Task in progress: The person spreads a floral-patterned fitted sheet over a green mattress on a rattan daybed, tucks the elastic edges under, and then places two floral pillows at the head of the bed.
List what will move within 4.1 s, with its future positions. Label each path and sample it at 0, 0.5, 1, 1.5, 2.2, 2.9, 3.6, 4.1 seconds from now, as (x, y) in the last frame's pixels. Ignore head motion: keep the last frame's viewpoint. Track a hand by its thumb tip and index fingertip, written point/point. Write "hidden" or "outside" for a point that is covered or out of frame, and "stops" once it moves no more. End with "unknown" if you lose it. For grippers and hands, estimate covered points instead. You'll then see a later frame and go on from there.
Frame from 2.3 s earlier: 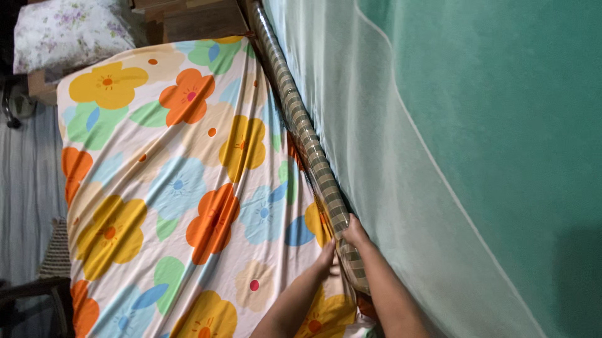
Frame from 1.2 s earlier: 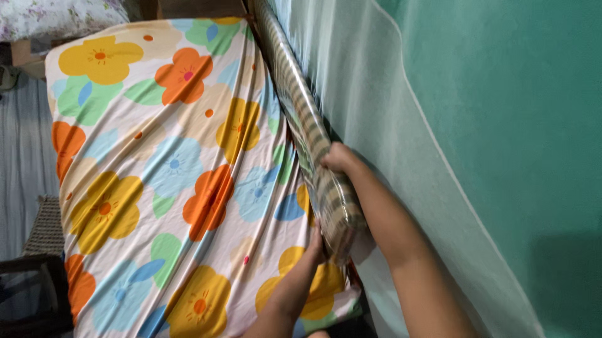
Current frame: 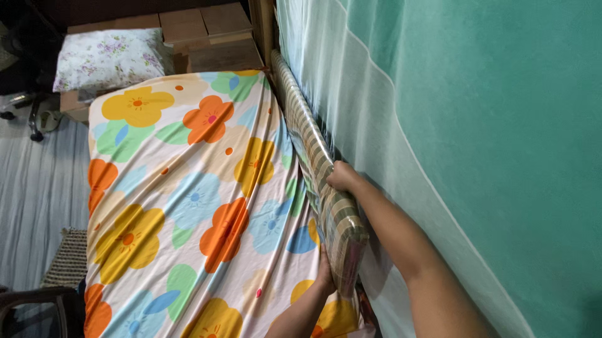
green striped plastic-wrapped cushion: (313, 160) (319, 170) (333, 192) (312, 202) (304, 194) (312, 169) (308, 161) (298, 147)
left hand: (320, 242)/(347, 242) (324, 254)/(354, 262) (348, 287)/(380, 294) (315, 278)/(347, 279) (305, 287)/(337, 278) (305, 237)/(319, 228) (308, 237)/(322, 229) (297, 220)/(309, 210)
right hand: (330, 179)/(336, 171) (335, 186)/(341, 179) (357, 204)/(364, 192) (316, 207)/(325, 199) (329, 234)/(340, 218) (333, 188)/(339, 178) (328, 187)/(335, 179) (323, 173)/(326, 161)

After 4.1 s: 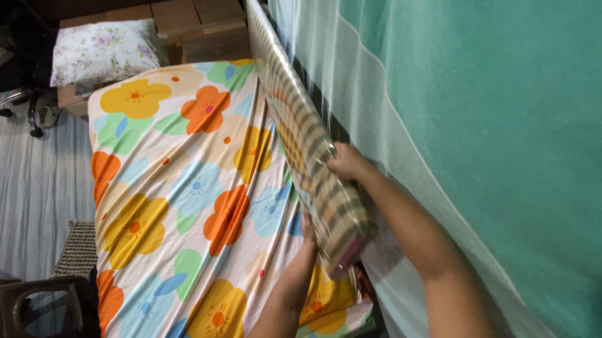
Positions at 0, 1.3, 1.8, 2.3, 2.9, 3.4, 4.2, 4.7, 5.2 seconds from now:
green striped plastic-wrapped cushion: (301, 136) (296, 137) (311, 146) (315, 145) (344, 140) stops
left hand: (304, 207)/(315, 197) (306, 201)/(295, 197) (346, 232)/(342, 209) (339, 241)/(331, 219) (299, 248)/(288, 225) (204, 284)/(189, 261) outside outside outside
right hand: (328, 162)/(330, 150) (334, 237)/(344, 206) (348, 251)/(354, 229) (356, 254)/(365, 227) (315, 250)/(316, 232) (245, 277)/(243, 255) (134, 318)/(135, 293) (58, 314)/(71, 289) (68, 263)/(79, 245)

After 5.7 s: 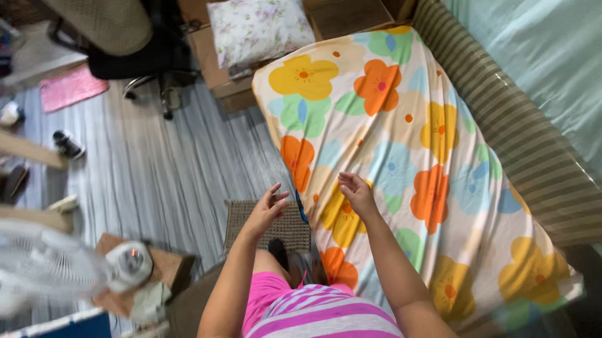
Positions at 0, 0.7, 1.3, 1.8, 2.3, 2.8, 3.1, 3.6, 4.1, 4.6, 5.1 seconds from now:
colorful floral fitted sheet: (400, 178) (400, 178) (400, 178) (400, 178) (366, 124) (353, 113) (356, 114) (362, 114) (360, 111) (369, 118) (369, 133)
left hand: (283, 203)/(279, 187) (222, 90)/(226, 87) (257, 64)/(262, 63) (273, 72)/(276, 66) (285, 85)/(287, 80) (281, 77)/(282, 76) (276, 80)/(279, 81) (277, 87)/(277, 89) (281, 71)/(282, 68) (285, 78)/(282, 78) (278, 88)/(277, 87)
right hand: (342, 188)/(341, 175) (298, 108)/(300, 104) (308, 85)/(312, 84) (303, 90)/(306, 90) (305, 108)/(316, 106) (304, 100)/(307, 102) (299, 101)/(302, 104) (294, 97)/(296, 98) (293, 107)/(294, 106) (276, 104)/(279, 104) (284, 104)/(285, 104)

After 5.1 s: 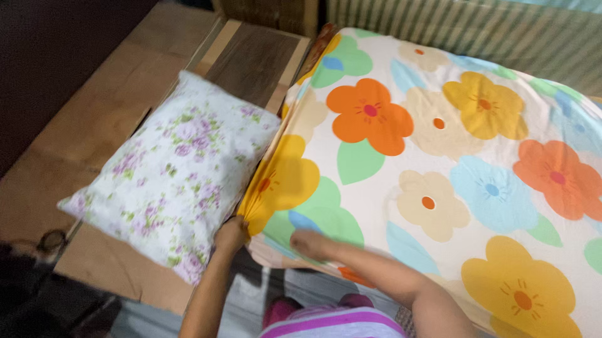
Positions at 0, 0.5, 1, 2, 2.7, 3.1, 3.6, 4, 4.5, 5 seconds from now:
colorful floral fitted sheet: (484, 190) (472, 204) (479, 203) (480, 206) (476, 206) (484, 210) (484, 206) (485, 201) (486, 212) (486, 204)
left hand: (247, 224)/(242, 225) (240, 224)/(244, 226) (236, 215)/(247, 206) (235, 224)/(242, 214) (253, 193)/(252, 203) (266, 202)/(268, 203) (272, 191)/(268, 192) (276, 201)/(260, 190) (260, 214)/(252, 205) (280, 166)/(275, 164)
right hand: (294, 247)/(294, 246) (270, 231)/(264, 217) (224, 215)/(247, 208) (234, 199)/(242, 190) (317, 183)/(318, 176) (305, 184)/(303, 177) (312, 185)/(314, 178) (314, 188)/(314, 180) (309, 188)/(309, 181) (327, 179)/(329, 173)

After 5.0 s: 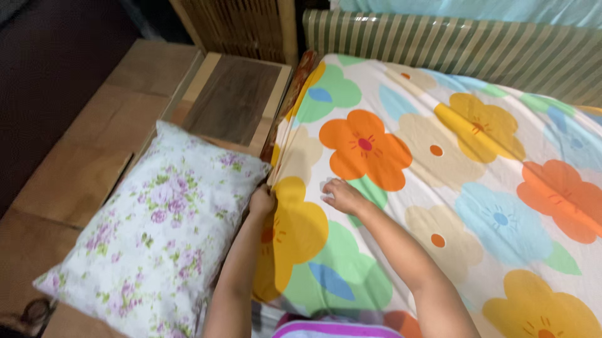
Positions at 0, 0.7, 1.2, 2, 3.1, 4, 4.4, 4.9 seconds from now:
colorful floral fitted sheet: (486, 214) (498, 218) (497, 220) (484, 208) (470, 204) (480, 203) (474, 194) (472, 195)
left hand: (275, 188)/(270, 186) (300, 167)/(288, 181) (291, 160)/(281, 174) (304, 150)/(309, 158) (296, 181)/(291, 162) (302, 139)/(295, 134) (314, 123)/(308, 121) (314, 115)/(301, 117)
right hand: (324, 200)/(325, 193) (316, 208)/(314, 187) (321, 179)/(322, 165) (303, 161)/(304, 152) (303, 132)/(308, 129) (318, 136)/(321, 132) (322, 130)/(327, 123) (314, 132)/(319, 122)

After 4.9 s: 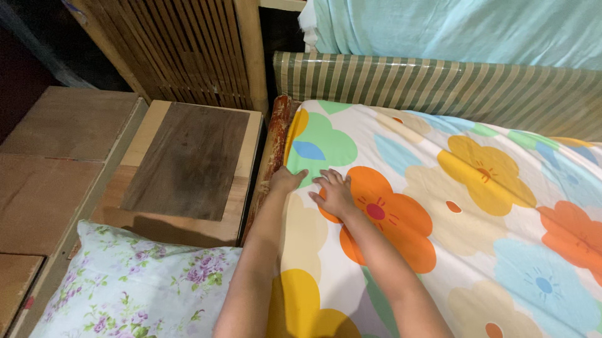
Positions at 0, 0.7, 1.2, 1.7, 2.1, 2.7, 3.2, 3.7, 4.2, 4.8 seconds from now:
left hand: (308, 173)/(289, 174) (289, 168)/(294, 170) (294, 182)/(296, 181) (287, 178)/(286, 186) (295, 182)/(290, 181) (291, 183)/(282, 182) (277, 179)/(273, 173) (291, 186)/(286, 185) (291, 185)/(279, 184) (321, 234)/(313, 213)
right hand: (311, 196)/(316, 182) (311, 199)/(314, 185) (314, 189)/(303, 177) (311, 174)/(308, 170) (307, 174)/(306, 169) (325, 224)/(326, 187) (320, 215)/(324, 188) (320, 213)/(324, 189) (321, 218)/(321, 192) (319, 239)/(320, 218)

